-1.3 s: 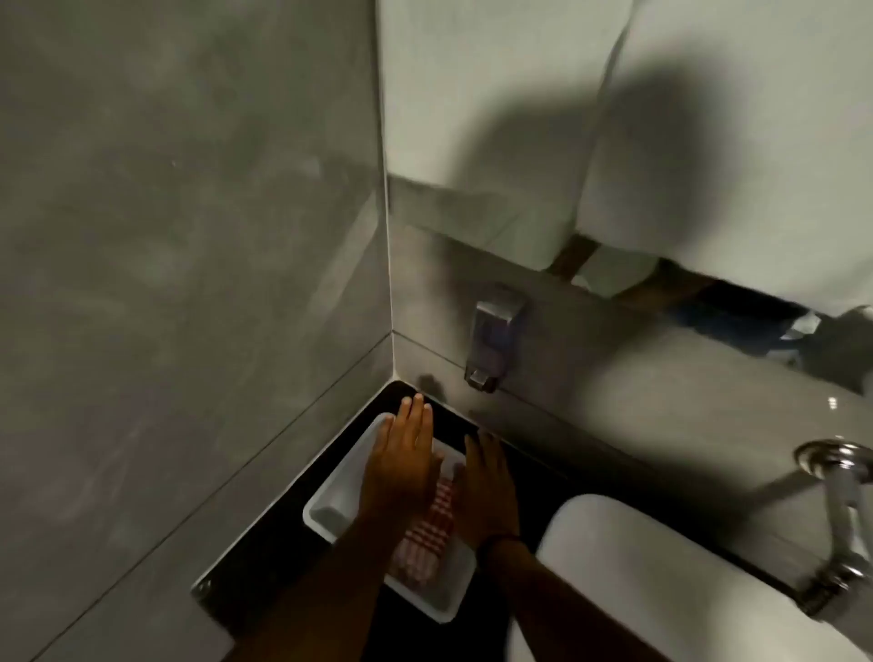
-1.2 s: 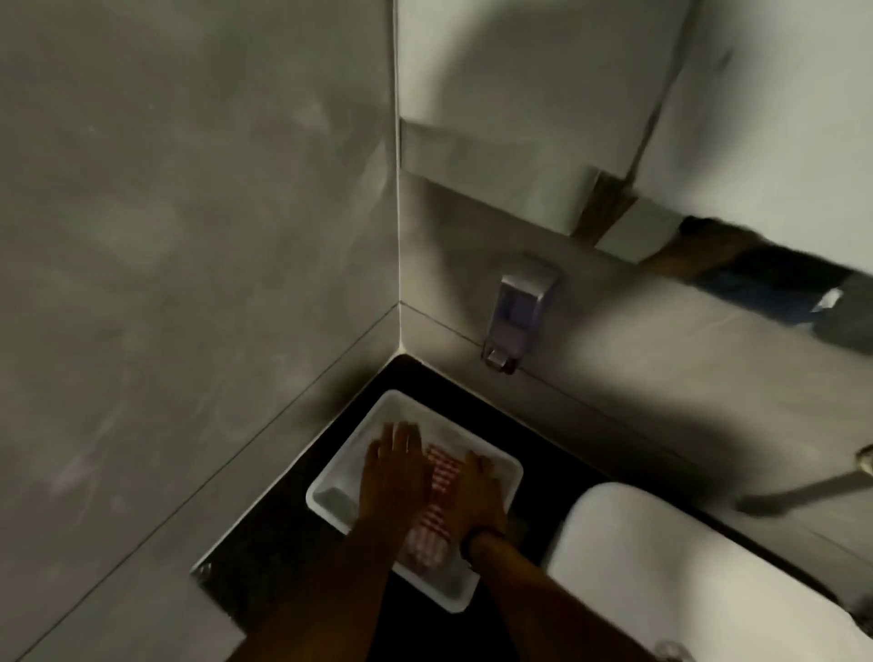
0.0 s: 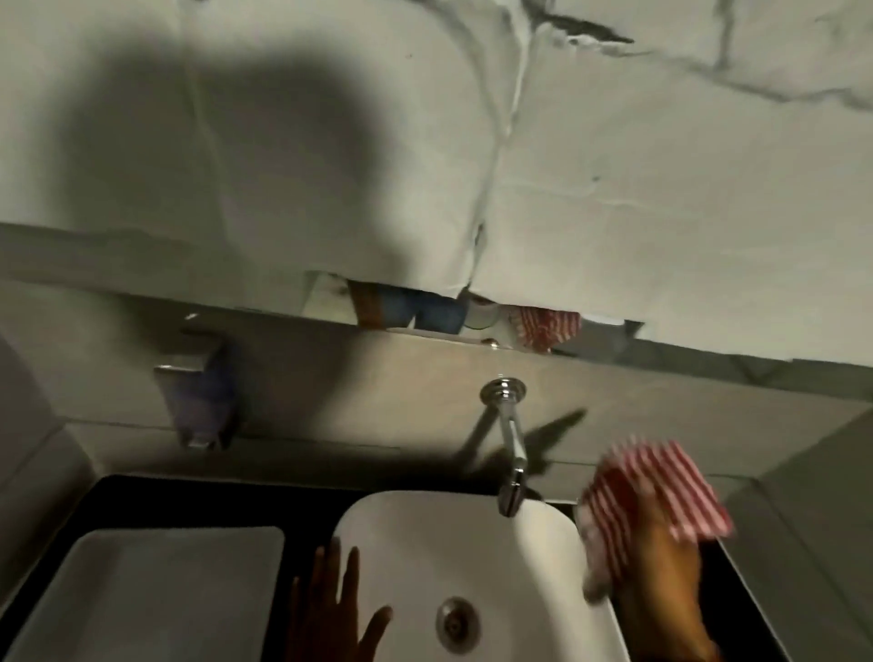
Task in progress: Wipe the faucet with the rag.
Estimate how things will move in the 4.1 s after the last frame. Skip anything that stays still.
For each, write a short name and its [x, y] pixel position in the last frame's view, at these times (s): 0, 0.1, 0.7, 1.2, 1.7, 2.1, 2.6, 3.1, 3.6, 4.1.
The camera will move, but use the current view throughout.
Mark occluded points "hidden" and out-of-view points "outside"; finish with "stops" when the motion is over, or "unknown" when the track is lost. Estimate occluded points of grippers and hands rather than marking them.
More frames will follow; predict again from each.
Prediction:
red and white checked rag: [589, 435] [631, 413] [513, 391] [503, 421] [515, 387] [501, 421] [487, 422] [484, 426] [486, 424] [452, 591]

